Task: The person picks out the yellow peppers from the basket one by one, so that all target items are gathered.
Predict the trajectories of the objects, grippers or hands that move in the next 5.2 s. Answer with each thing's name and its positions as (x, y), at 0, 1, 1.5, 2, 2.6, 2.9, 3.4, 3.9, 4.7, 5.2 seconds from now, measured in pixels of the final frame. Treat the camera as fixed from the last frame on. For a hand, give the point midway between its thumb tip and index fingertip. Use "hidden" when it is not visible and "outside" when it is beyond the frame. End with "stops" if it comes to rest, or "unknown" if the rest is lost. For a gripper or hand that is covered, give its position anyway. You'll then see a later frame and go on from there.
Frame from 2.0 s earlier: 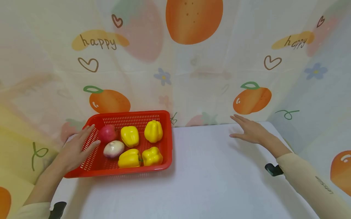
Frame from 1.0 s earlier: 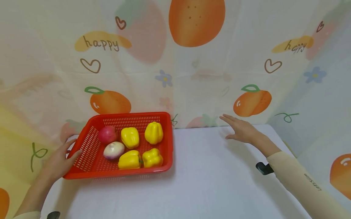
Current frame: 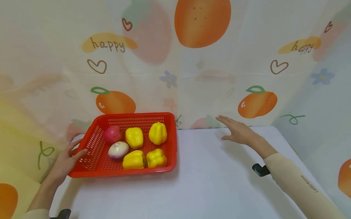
right hand: (216, 128) (197, 123) (185, 118) (169, 119) (152, 126) (151, 128) (143, 137) (146, 139) (149, 142) (146, 137)

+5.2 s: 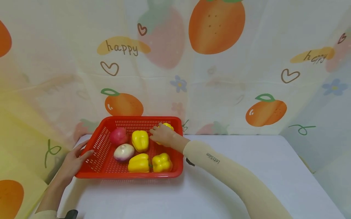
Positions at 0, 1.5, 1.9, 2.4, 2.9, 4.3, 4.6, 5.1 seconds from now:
yellow bell pepper: (165, 132) (168, 125) (185, 120) (197, 118) (199, 122) (198, 137) stops
right hand: (153, 140) (163, 122) (180, 116) (193, 115) (195, 118) (194, 133) (196, 132) (200, 127)

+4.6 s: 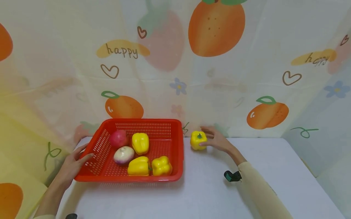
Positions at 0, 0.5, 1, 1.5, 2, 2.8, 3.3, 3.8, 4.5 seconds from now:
right hand: (196, 135) (200, 129) (201, 120) (195, 118) (180, 117) (163, 121) (157, 133) (153, 149) (151, 161)

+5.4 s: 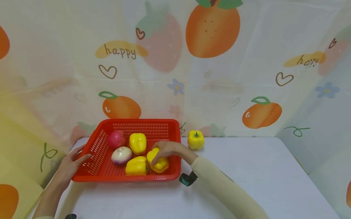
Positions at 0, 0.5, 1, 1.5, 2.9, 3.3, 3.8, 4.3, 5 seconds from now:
yellow bell pepper: (158, 161) (155, 154) (155, 155) (156, 154) (159, 144) (158, 137) (160, 136) (167, 133) (181, 127)
right hand: (149, 158) (146, 149) (146, 150) (149, 148) (154, 142) (154, 136) (156, 133) (162, 130) (177, 125)

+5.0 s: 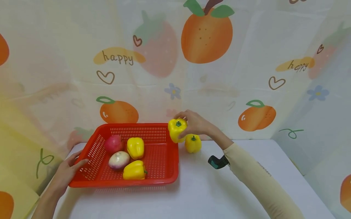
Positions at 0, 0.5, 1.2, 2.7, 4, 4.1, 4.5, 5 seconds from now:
yellow bell pepper: (178, 130) (191, 128) (210, 127) (213, 143) stops
right hand: (174, 128) (187, 125) (207, 125) (209, 141) (210, 140) (210, 140) (211, 138) (217, 129)

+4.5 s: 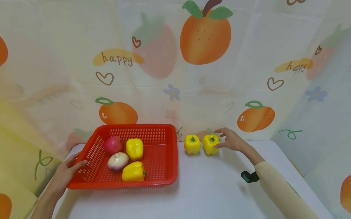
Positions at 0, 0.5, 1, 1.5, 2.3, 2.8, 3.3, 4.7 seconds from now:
right hand: (211, 139) (216, 130) (216, 128) (205, 129) (187, 131) (175, 136) (163, 142) (137, 164)

